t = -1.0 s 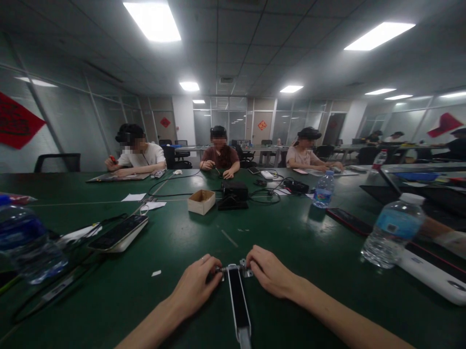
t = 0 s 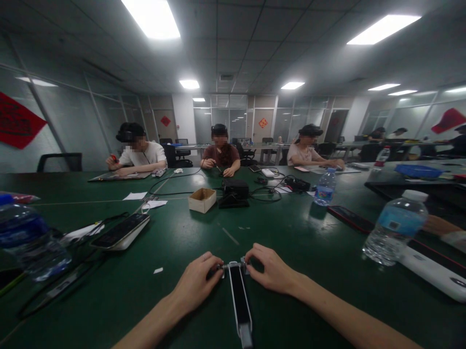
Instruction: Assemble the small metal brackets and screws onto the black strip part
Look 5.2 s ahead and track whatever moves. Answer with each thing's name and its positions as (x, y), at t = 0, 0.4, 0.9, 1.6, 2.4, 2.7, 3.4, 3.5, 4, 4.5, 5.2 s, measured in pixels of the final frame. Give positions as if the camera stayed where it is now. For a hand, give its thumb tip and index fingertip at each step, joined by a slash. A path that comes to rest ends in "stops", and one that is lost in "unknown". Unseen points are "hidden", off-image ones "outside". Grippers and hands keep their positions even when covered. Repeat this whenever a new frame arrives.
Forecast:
left hand: (220, 270)/(224, 269) (220, 269)/(222, 269) (218, 265)/(221, 265) (231, 274)/(231, 274) (216, 269)/(221, 269) stops
right hand: (249, 267)/(245, 265) (248, 268)/(244, 265) (256, 252)/(245, 251) (234, 271)/(233, 270) (249, 259)/(246, 259) (250, 265)/(247, 264) stops

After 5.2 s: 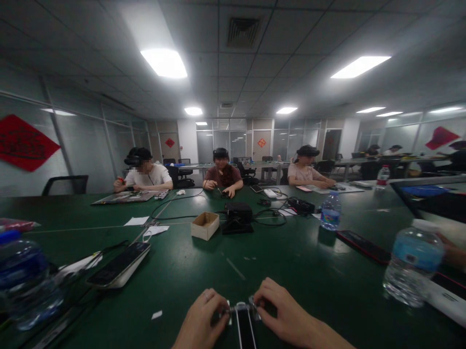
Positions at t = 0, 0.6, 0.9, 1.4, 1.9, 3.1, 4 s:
black strip part with silver frame: (245, 330) (245, 330) (245, 330) (245, 330) (245, 330) outside (304, 239)
left hand: (223, 315)/(228, 315) (225, 315)/(229, 314) (226, 314)/(229, 313) (226, 312)/(230, 312) (227, 314)/(230, 313) (219, 299)/(222, 299) (218, 298)/(221, 296)
right hand: (261, 309)/(255, 309) (262, 312)/(256, 309) (261, 310)/(256, 308) (260, 307)/(256, 309) (261, 311)/(256, 307) (239, 346)/(228, 307) (312, 242)/(305, 234)

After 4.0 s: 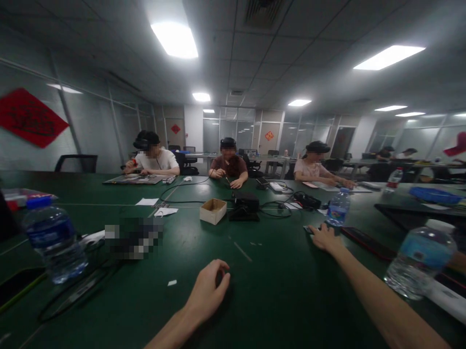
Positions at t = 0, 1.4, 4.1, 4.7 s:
black strip part with silver frame: (310, 230) (312, 229) hidden (320, 233)
left hand: (229, 273)/(230, 272) (230, 278)/(233, 275) (232, 280)/(235, 280) (232, 281)/(235, 281)

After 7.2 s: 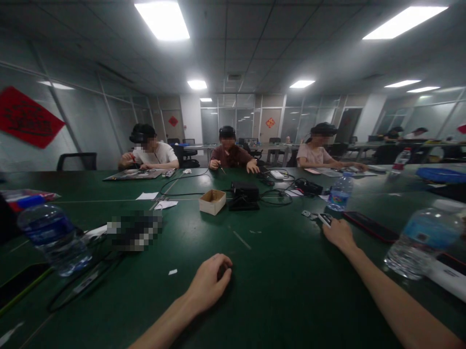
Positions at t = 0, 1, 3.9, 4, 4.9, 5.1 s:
black strip part with silver frame: (325, 220) (322, 219) hidden (341, 226) (243, 284) (243, 287)

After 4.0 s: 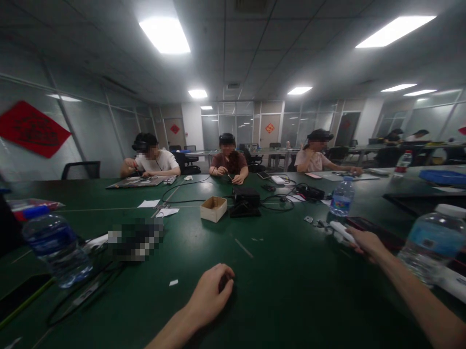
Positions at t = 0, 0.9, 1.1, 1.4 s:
black strip part with silver frame: (344, 234) (245, 296) (245, 299) (246, 301)
right hand: (347, 226)/(344, 235) (254, 284)/(246, 274) (252, 284)/(248, 288) (254, 284)/(250, 289)

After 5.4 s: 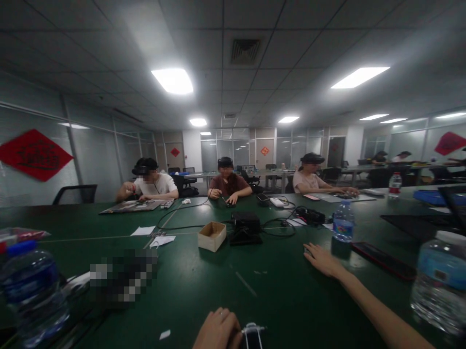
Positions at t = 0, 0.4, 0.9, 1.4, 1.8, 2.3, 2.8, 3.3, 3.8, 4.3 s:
black strip part with silver frame: (253, 340) (254, 348) (252, 343) (253, 343) (253, 348) outside outside outside outside outside
small metal bracket: hidden hidden (273, 281) (275, 280) (276, 280) (276, 280) (280, 266) (302, 272) (302, 271) hidden
right hand: (305, 254)/(305, 245) (282, 273)/(280, 260) (282, 286)/(270, 272) (285, 286)/(281, 281) (289, 268)/(287, 272) (291, 267)/(291, 268) (282, 266)/(284, 273) (308, 266)/(313, 274) (300, 270)/(297, 267) (295, 279)/(293, 282)

